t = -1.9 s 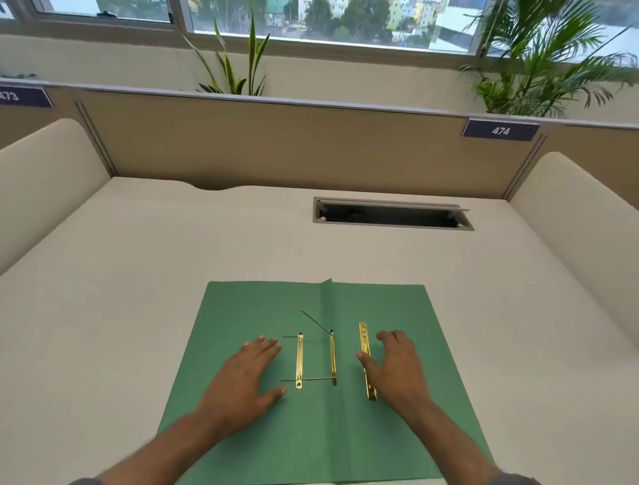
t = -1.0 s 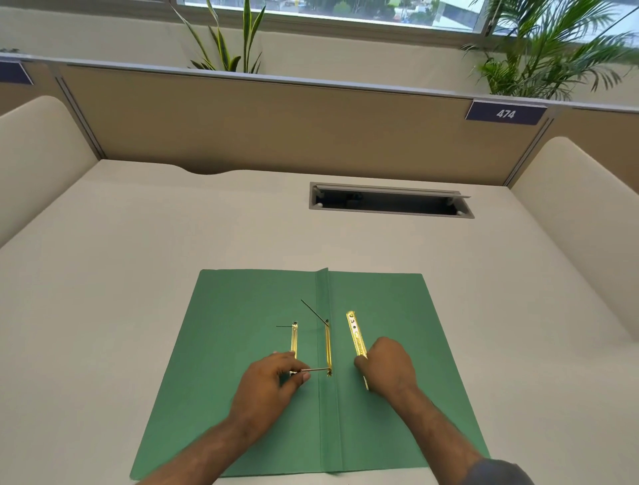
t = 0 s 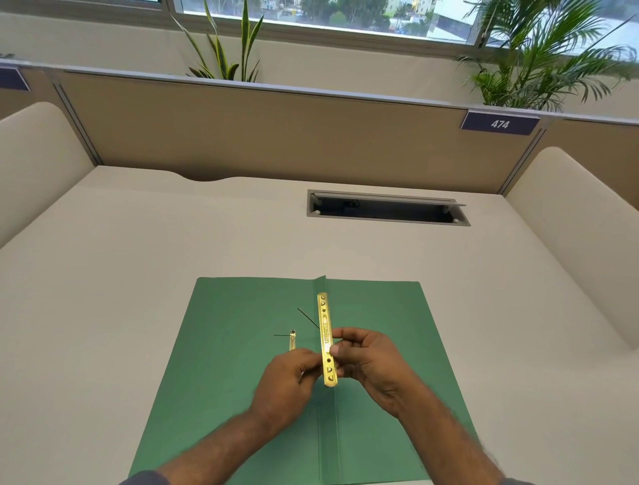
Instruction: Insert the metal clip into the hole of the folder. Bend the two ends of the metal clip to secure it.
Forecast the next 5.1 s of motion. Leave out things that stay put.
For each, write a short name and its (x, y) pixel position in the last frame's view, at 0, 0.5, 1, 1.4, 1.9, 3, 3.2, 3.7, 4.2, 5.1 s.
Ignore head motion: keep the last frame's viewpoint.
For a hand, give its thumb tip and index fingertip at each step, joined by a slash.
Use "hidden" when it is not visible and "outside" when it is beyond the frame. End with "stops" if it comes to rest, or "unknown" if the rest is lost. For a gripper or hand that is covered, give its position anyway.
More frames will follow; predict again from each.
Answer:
gold metal clip bar: (326, 339) (324, 339) (324, 341) (318, 352) (302, 351) (316, 353) (321, 354) (313, 342) (310, 333) (310, 333)
left hand: (323, 367)/(336, 357) (322, 367)/(334, 367) (322, 368)/(335, 365) (309, 350)/(317, 346) (300, 355)/(304, 352) (314, 356)/(316, 346) (323, 361)/(322, 336) (318, 352)/(311, 313) (315, 341)/(315, 318) (317, 350)/(315, 320)
right hand: (329, 352)/(327, 340) (326, 350)/(325, 339) (328, 354)/(327, 341) (320, 365)/(319, 353) (310, 326)/(307, 301) (329, 331)/(327, 322) (334, 346)/(334, 336) (319, 336)/(318, 326) (323, 364)/(325, 356) (309, 379)/(307, 380)

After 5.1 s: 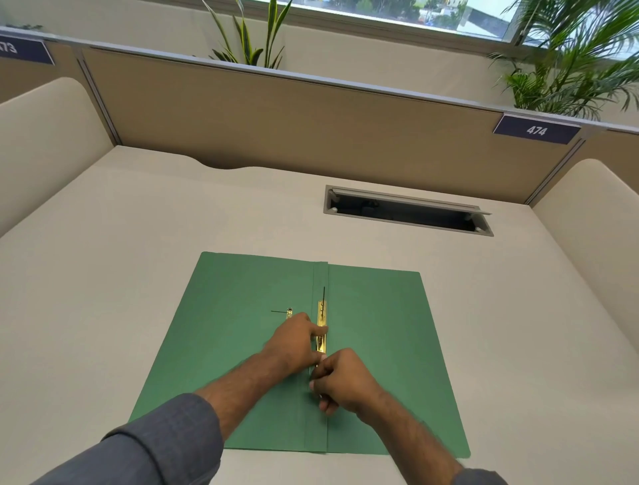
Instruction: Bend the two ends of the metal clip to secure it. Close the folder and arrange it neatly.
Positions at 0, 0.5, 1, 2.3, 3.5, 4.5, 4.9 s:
green paper folder: (310, 353) (310, 353) (310, 353) (310, 353) (310, 353) (303, 342) (348, 347)
left hand: (326, 355)/(326, 323) (327, 356)/(326, 322) (326, 356)/(326, 332) (324, 355)/(324, 328) (309, 344)/(313, 322) (177, 284)/(181, 292) (297, 253)/(312, 252)
right hand: (316, 385)/(314, 386) (325, 393)/(333, 391) (321, 308)/(322, 305) (317, 306)/(319, 301) (320, 353)/(327, 333) (324, 353)/(326, 343) (349, 270)/(342, 275)

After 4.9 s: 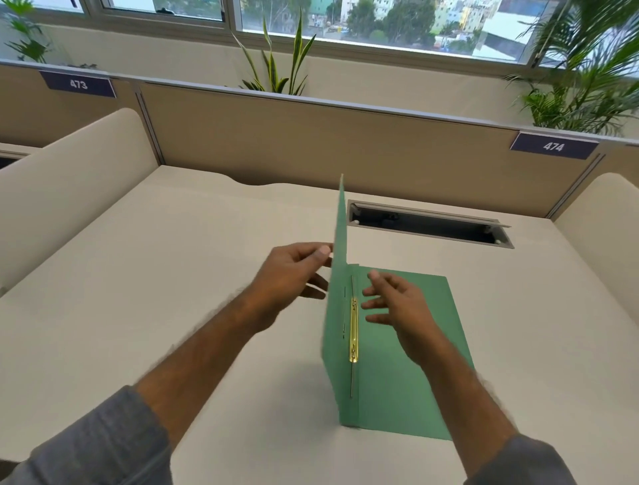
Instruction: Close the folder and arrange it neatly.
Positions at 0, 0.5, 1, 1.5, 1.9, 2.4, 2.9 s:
green paper folder: (376, 335) (409, 330) (364, 347) (360, 347) (352, 303) (328, 252) (303, 209)
left hand: (331, 252)/(344, 252) (351, 334)/(336, 314) (316, 354)/(294, 346) (304, 367)/(311, 331) (297, 336)/(292, 302) (274, 274)/(266, 251) (256, 219)/(249, 209)
right hand: (376, 269)/(369, 275) (449, 290)/(447, 265) (418, 363)/(414, 339) (410, 367)/(414, 348) (404, 339)/(410, 332) (383, 308)/(381, 290) (351, 260)/(361, 243)

